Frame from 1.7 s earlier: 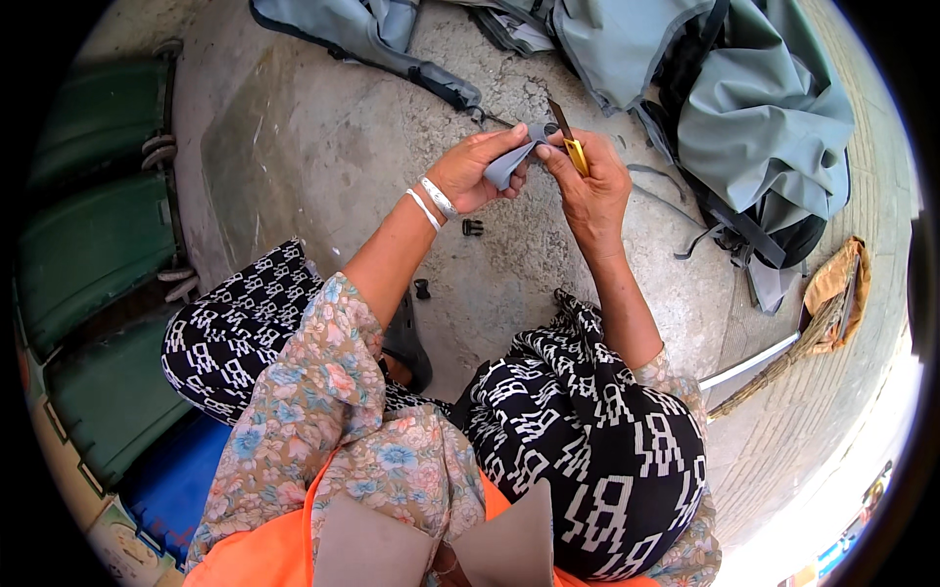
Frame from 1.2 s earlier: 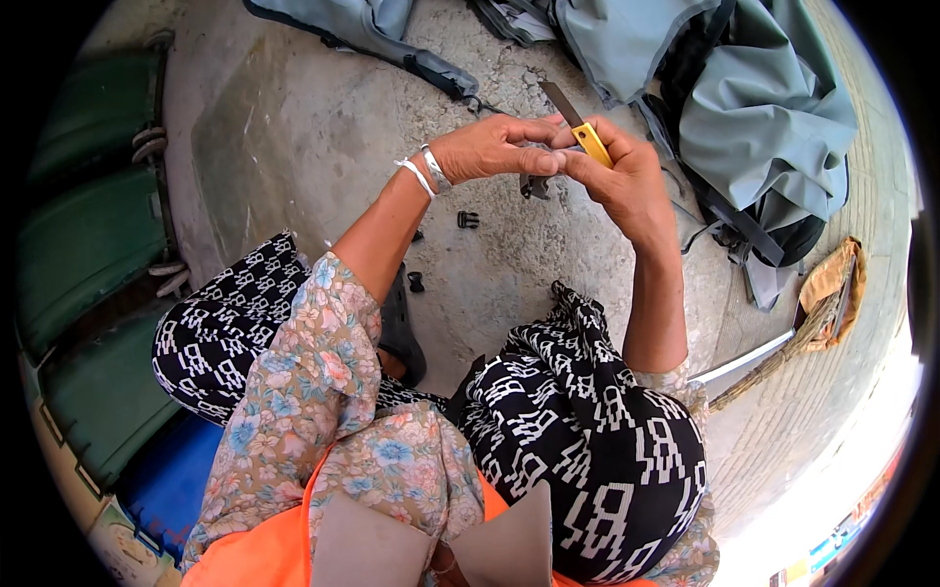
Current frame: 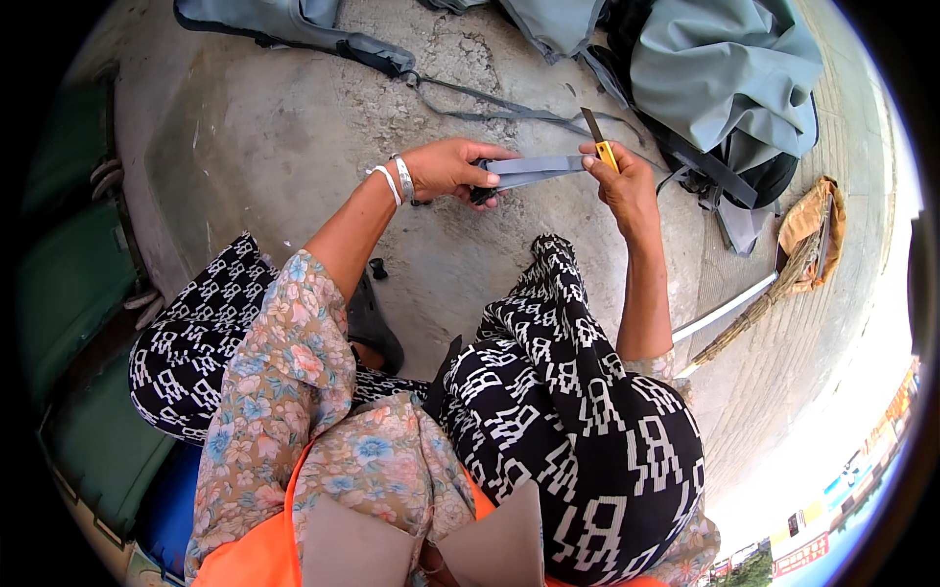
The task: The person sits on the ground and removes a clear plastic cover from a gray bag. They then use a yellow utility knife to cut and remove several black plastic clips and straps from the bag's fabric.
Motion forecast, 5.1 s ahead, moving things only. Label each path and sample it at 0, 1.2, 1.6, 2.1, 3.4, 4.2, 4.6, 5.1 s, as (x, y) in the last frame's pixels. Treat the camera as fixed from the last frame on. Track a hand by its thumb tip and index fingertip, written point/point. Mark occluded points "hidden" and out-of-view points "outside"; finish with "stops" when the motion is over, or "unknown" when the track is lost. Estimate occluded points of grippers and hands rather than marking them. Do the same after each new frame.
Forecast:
yellow utility knife: (601, 145) (554, 247) (542, 266) (541, 262) (531, 269) (531, 275) (534, 295) (534, 299)
short gray strap piece: (535, 169) (531, 274) (530, 275) (531, 272) (521, 261) (537, 263) stops
black plastic buckle: (482, 182) (516, 242) (518, 245) (518, 243) hidden hidden hidden hidden
left hand: (499, 180)/(518, 165) (516, 257)/(516, 236) (513, 265)/(513, 245) (515, 262)/(513, 244) (489, 260)/(498, 251) (509, 267)/(509, 258) (514, 279)/(510, 273) (509, 279)/(506, 270)
right hand: (588, 162)/(585, 156) (566, 232)/(543, 249) (542, 273)/(531, 288) (536, 268)/(527, 285) (531, 274)/(523, 293) (531, 273)/(525, 293) (530, 293)/(529, 312) (528, 299)/(527, 314)

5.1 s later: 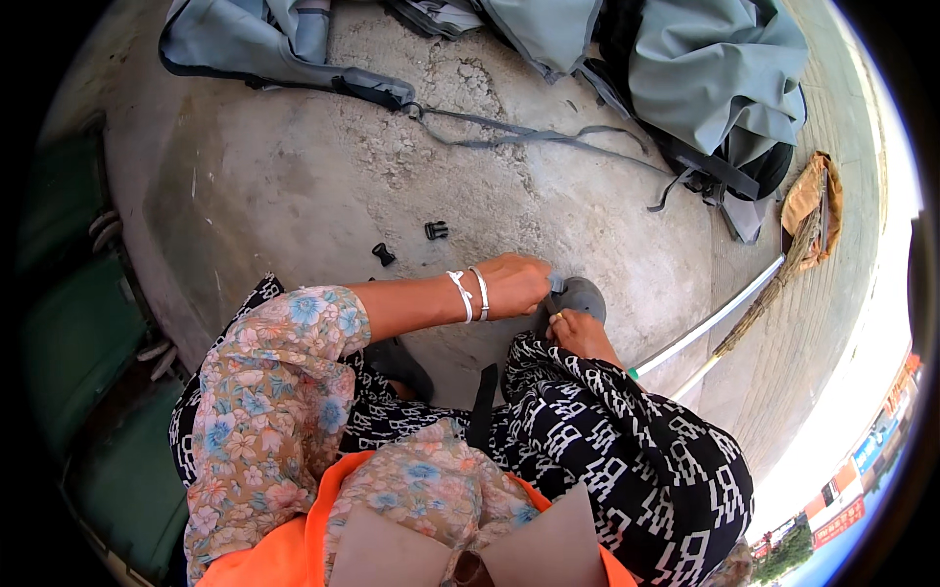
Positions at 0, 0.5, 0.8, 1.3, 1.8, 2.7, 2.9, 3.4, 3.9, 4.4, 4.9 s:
yellow utility knife: (555, 316) (534, 295) (535, 269) (722, 195) (664, 216) (559, 188) (585, 210) (642, 214) (645, 204) (574, 209) (539, 273)
large gray bag: (609, 51) (609, 51) (609, 51) (609, 51) (604, 44) (584, 52) (597, 55) (597, 55) (597, 55) (592, 51) (602, 51)
black plastic buckle: hidden (524, 264) (390, 266) (401, 274) stops
black plastic clip: hidden hidden hidden hidden (629, 205) (529, 185) (498, 124) hidden hidden hidden hidden
black plastic clip: hidden hidden hidden hidden hidden hidden hidden (618, 196) (608, 203) (563, 189) (511, 112)
left hand: (529, 300)/(525, 292) (501, 268)/(497, 257) (376, 264)/(383, 256) (500, 222)/(513, 215) (637, 191)/(634, 194) (540, 173)/(540, 185) (503, 117)/(502, 132) (556, 196)/(567, 182) (601, 214)/(589, 203) (560, 195)/(535, 193) (520, 138)/(497, 147)
right hand: (549, 316)/(550, 330) (536, 301)/(534, 318) (541, 273)/(535, 295) (700, 179)/(709, 188) (638, 205)/(632, 201) (557, 205)/(566, 213) (577, 233)/(583, 232) (622, 214)/(627, 210) (631, 206)/(630, 203) (576, 219)/(583, 229) (546, 263)/(553, 267)

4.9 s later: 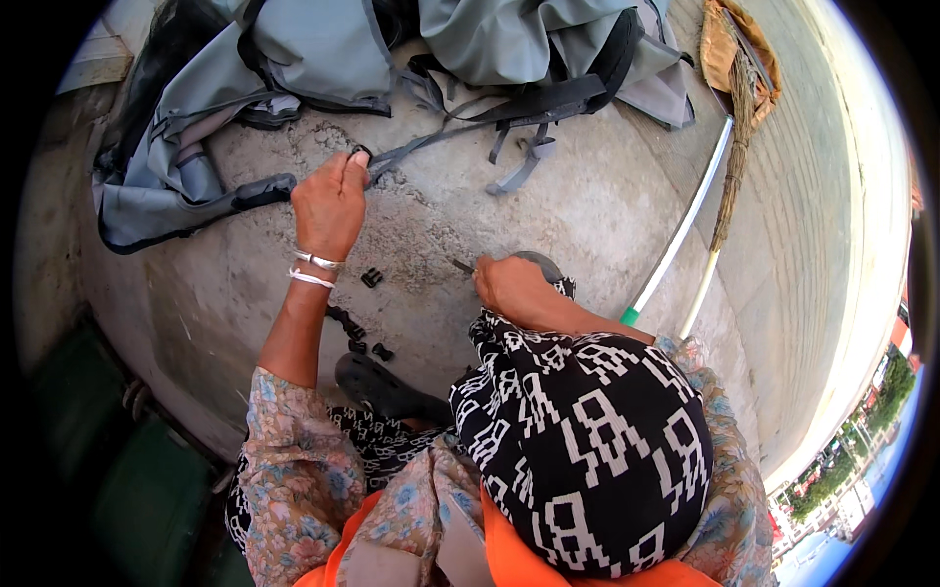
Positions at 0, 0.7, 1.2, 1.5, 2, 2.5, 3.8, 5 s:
yellow utility knife: (473, 270) (612, 131) (560, 153) (610, 144) (539, 114) (640, 146) (571, 146) (586, 106)
large gray bag: (404, 51) (404, 51) (394, 48) (394, 43) (400, 28) (395, 31) (379, 47) (381, 59)
black plastic clip: hidden hidden (421, 144) (329, 265) hidden hidden hidden (332, 281)
left hand: (377, 171)/(368, 187) (466, 212)/(469, 218) (455, 137)/(445, 134) (341, 276)/(333, 261) (361, 272)/(350, 256) (357, 280)/(350, 258) (520, 81)/(499, 85) (510, 118)/(487, 105)
right hand: (474, 259)/(485, 258) (583, 127)/(591, 134) (540, 156)/(555, 168) (581, 142)/(587, 142) (564, 107)/(564, 102) (622, 136)/(620, 139) (534, 151)/(540, 158) (558, 108)/(568, 113)

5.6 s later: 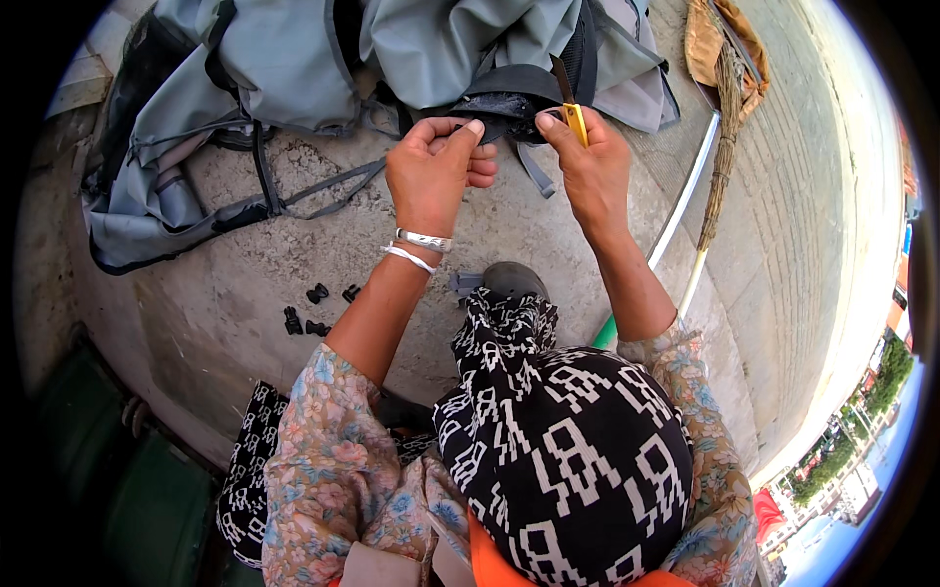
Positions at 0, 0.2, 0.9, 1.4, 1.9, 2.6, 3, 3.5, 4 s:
yellow utility knife: (571, 112) (563, 130) (518, 183) (464, 141) (423, 53) (348, 93) (321, 70) (340, 62) (346, 74)
large gray bag: (358, 70) (355, 72) (361, 47) (332, 28) (334, 29) (328, 20) (326, 12) (335, 30) (340, 26)
black zipper slider with pull tab: hidden hidden hidden hidden hidden hidden (304, 101) (314, 103) (325, 106)
left hand: (478, 125)/(470, 134) (488, 169)/(467, 194) (456, 201)/(462, 191) (166, 182)/(157, 162) (235, 140)/(229, 127) (254, 106)/(257, 98) (252, 111)/(251, 97) (271, 134)/(279, 149) (313, 82)/(294, 100)
right hand: (541, 120)/(549, 129) (538, 141)/(543, 136) (502, 187)/(506, 168) (445, 143)/(445, 131) (410, 63)/(406, 59) (326, 118)/(330, 109) (316, 103)/(319, 85) (326, 94)/(332, 85) (337, 104)/(363, 105)

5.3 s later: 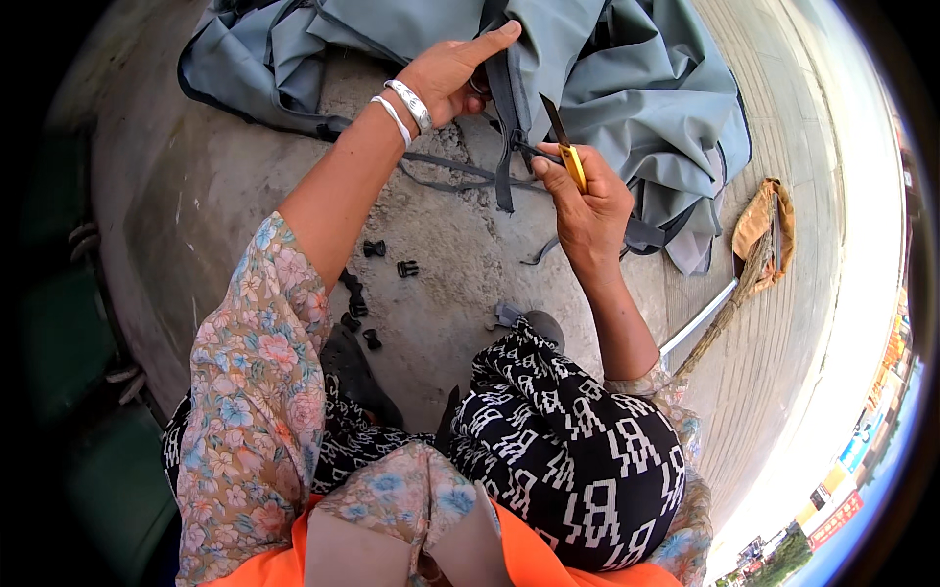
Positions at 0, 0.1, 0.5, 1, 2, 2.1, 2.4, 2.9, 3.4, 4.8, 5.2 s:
yellow utility knife: (567, 154) (560, 158) (563, 161) (543, 151) (609, 192) (596, 190) (578, 159) (567, 164) (577, 178) (607, 194) (557, 193)
large gray bag: (529, 66) (533, 67) (530, 80) (529, 84) (546, 86) (550, 87) (564, 86) (566, 92) (565, 86) (569, 63) (609, 52)
black zipper slider with pull tab: (523, 147) (521, 149) (500, 165) (500, 176) (517, 142) (521, 144) (532, 150) (522, 166) (517, 164) (535, 175) (538, 181)
left hand: (518, 34)/(502, 64) (523, 96)/(502, 120) (500, 117)/(502, 127) (494, 149)/(497, 137) (548, 110)/(545, 118) (551, 112)/(548, 120) (560, 120)/(560, 132) (553, 147)/(552, 166) (544, 139)/(549, 161) (552, 127)/(571, 151) (543, 149)/(500, 168)
right hand: (540, 167)/(547, 157) (533, 166)/(540, 159) (515, 181)/(544, 148) (531, 160)/(539, 154) (589, 186)/(584, 188) (581, 186)/(576, 186) (564, 161)/(570, 150) (559, 169)/(567, 152) (571, 187)/(577, 176) (550, 198)/(580, 191) (542, 192)/(555, 205)

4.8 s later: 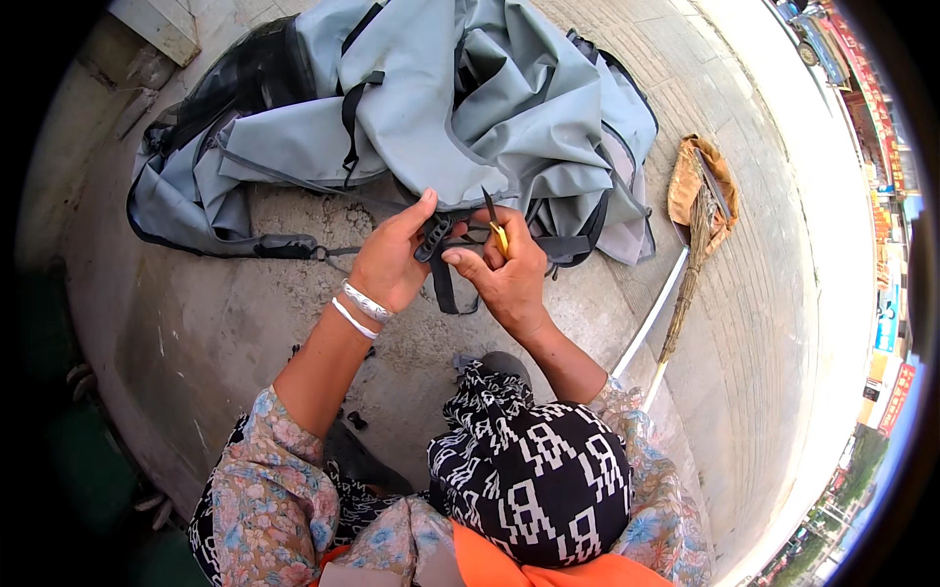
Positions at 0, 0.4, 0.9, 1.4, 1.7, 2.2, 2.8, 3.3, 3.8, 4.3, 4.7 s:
yellow utility knife: (496, 230) (459, 246) (474, 250) (493, 247) (496, 237) (472, 227) (493, 264) (432, 313) (428, 348) (608, 298) (582, 278)
large gray bag: (419, 132) (457, 102) (425, 147) (437, 173) (431, 177) (433, 176) (406, 163) (402, 173) (416, 197) (416, 197) (426, 178)
black zipper slider with pull tab: (432, 239) (440, 242) (450, 245) (463, 247) (456, 221) (445, 210) (470, 265) (411, 315) (333, 364) (333, 364) hidden
left hand: (426, 193)/(455, 206) (436, 212)/(406, 243) (441, 211)/(402, 243) (432, 206)/(431, 227) (420, 195)/(438, 214) (435, 205)/(429, 216) (322, 166)/(348, 172) (378, 235)/(394, 244) (332, 229)/(340, 235) (347, 238)/(354, 238) (496, 309)/(497, 307)
right hand: (445, 256)/(474, 238) (444, 251)/(463, 257) (456, 258)/(469, 285) (476, 249)/(470, 270) (470, 241)/(469, 249) (457, 242)/(455, 247) (476, 275)/(471, 280) (421, 327)/(416, 317) (433, 351)/(425, 342) (589, 283)/(578, 279) (565, 269)/(559, 273)

